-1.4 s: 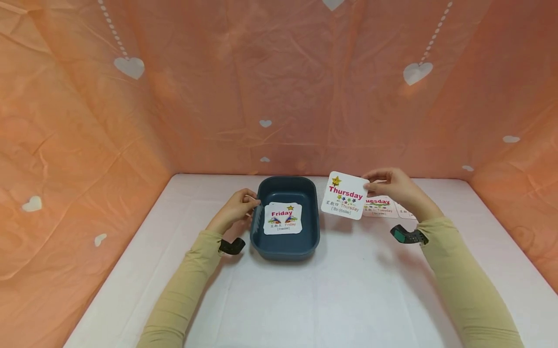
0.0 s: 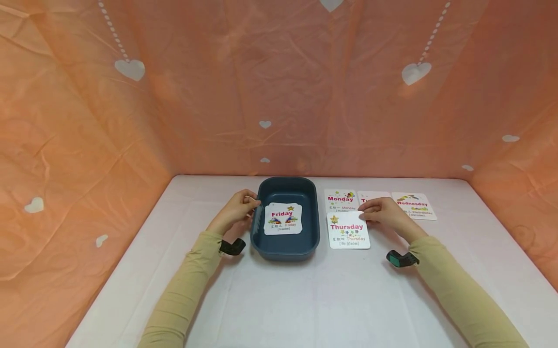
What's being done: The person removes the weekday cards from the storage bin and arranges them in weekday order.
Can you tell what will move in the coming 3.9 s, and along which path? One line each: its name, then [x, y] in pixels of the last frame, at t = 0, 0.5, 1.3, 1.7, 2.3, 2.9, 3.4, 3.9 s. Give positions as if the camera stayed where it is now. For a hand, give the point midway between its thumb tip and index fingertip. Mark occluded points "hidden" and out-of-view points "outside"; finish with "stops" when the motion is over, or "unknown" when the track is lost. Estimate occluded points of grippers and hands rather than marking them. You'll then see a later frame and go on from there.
right hand: [356, 215] [356, 218] [356, 220] [356, 220] [356, 220] [356, 220] [349, 200] [311, 185]

